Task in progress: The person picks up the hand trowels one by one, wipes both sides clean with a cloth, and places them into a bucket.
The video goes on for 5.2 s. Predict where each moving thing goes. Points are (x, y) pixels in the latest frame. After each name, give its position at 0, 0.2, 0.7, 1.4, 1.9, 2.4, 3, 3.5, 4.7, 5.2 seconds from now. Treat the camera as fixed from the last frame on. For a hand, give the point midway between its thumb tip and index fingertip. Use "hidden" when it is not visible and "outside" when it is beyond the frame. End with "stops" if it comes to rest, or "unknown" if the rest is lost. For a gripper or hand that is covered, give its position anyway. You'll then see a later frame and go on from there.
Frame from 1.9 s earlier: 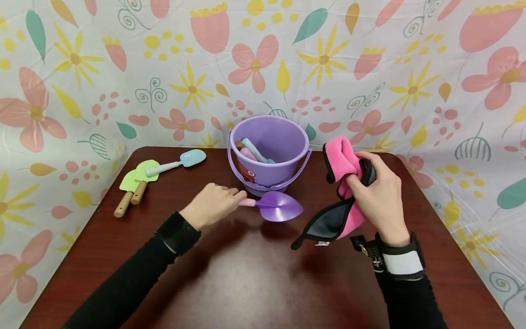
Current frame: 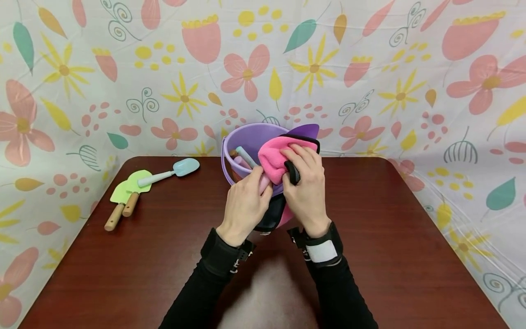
purple trowel with pink handle: (265, 182) (272, 176) (287, 174) (262, 169) (256, 176) (254, 179) (267, 176) (273, 171) (289, 157) (287, 174)
pink and dark gray cloth: (281, 172) (294, 169) (306, 172) (283, 170) (275, 173) (276, 173) (289, 172) (296, 171) (310, 185) (319, 183)
left hand: (275, 180) (279, 182) (286, 186) (271, 175) (269, 174) (269, 176) (277, 181) (277, 182) (281, 180) (277, 192)
right hand: (293, 160) (306, 154) (330, 151) (293, 159) (285, 166) (283, 166) (298, 155) (312, 155) (321, 161) unknown

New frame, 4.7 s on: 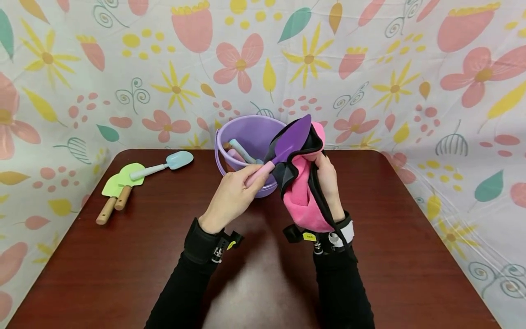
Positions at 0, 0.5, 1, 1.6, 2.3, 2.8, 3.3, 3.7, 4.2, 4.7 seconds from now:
purple trowel with pink handle: (284, 151) (281, 168) (281, 167) (274, 146) (283, 161) (286, 165) (282, 155) (279, 155) (265, 154) (258, 147)
pink and dark gray cloth: (304, 178) (313, 177) (322, 175) (304, 184) (329, 178) (328, 179) (314, 181) (316, 182) (326, 170) (351, 171)
left hand: (276, 173) (271, 186) (269, 181) (264, 166) (272, 177) (273, 182) (270, 175) (268, 174) (255, 171) (249, 154)

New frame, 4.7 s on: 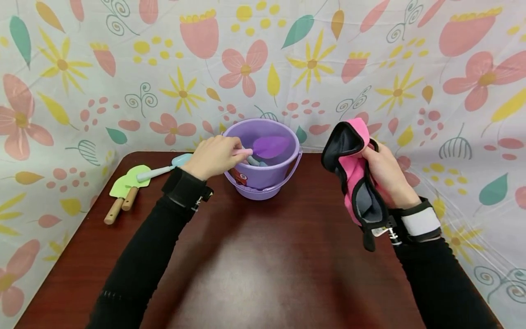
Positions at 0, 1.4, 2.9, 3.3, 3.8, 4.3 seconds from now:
purple trowel with pink handle: (261, 149) (260, 164) (252, 163) stops
pink and dark gray cloth: (353, 173) (351, 223) (343, 227) (347, 220) (345, 211) (343, 204)
left hand: (253, 156) (265, 158) (245, 139) (198, 144) (172, 163) (169, 168)
right hand: (359, 146) (364, 194) (356, 202) (363, 194) (364, 183) (364, 177)

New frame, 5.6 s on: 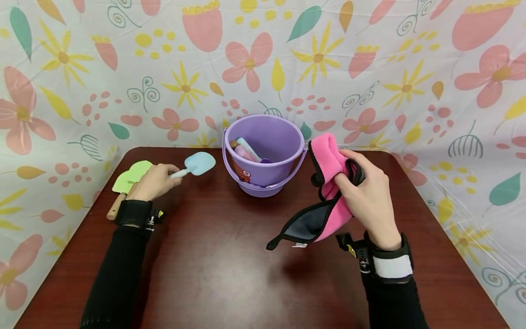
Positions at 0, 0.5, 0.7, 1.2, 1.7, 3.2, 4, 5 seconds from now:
light blue trowel: (188, 169) (196, 165) (198, 163) (225, 165) (260, 166) (276, 165) (255, 163) (268, 169)
pink and dark gray cloth: (327, 195) (311, 190) (305, 188) (289, 186) (278, 184) (290, 180) (274, 186) (283, 184)
left hand: (188, 176) (196, 173) (196, 173) (215, 172) (256, 173) (273, 175) (264, 169) (277, 171)
right hand: (348, 160) (331, 154) (324, 152) (310, 155) (295, 161) (309, 152) (287, 160) (297, 156)

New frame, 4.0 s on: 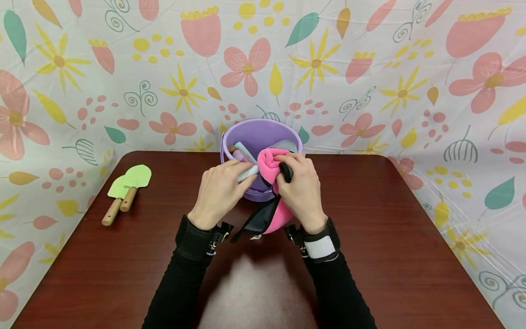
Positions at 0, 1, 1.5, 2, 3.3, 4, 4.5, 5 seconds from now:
light blue trowel: (256, 169) (267, 175) (273, 166) (274, 165) (272, 153) (292, 161) (291, 169) (288, 171)
pink and dark gray cloth: (273, 190) (282, 188) (293, 184) (291, 178) (310, 174) (304, 185) hidden hidden
left hand: (263, 173) (276, 175) (272, 175) (272, 174) (269, 168) (286, 175) (287, 180) (283, 182)
right hand: (286, 164) (296, 160) (309, 156) (307, 154) (331, 147) (319, 158) unknown

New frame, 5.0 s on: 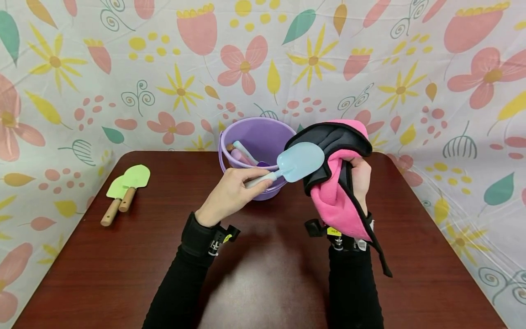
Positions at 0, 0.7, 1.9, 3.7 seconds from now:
light blue trowel: (285, 169) (289, 176) (274, 163) (288, 165)
left hand: (280, 180) (281, 186) (270, 176) (281, 182)

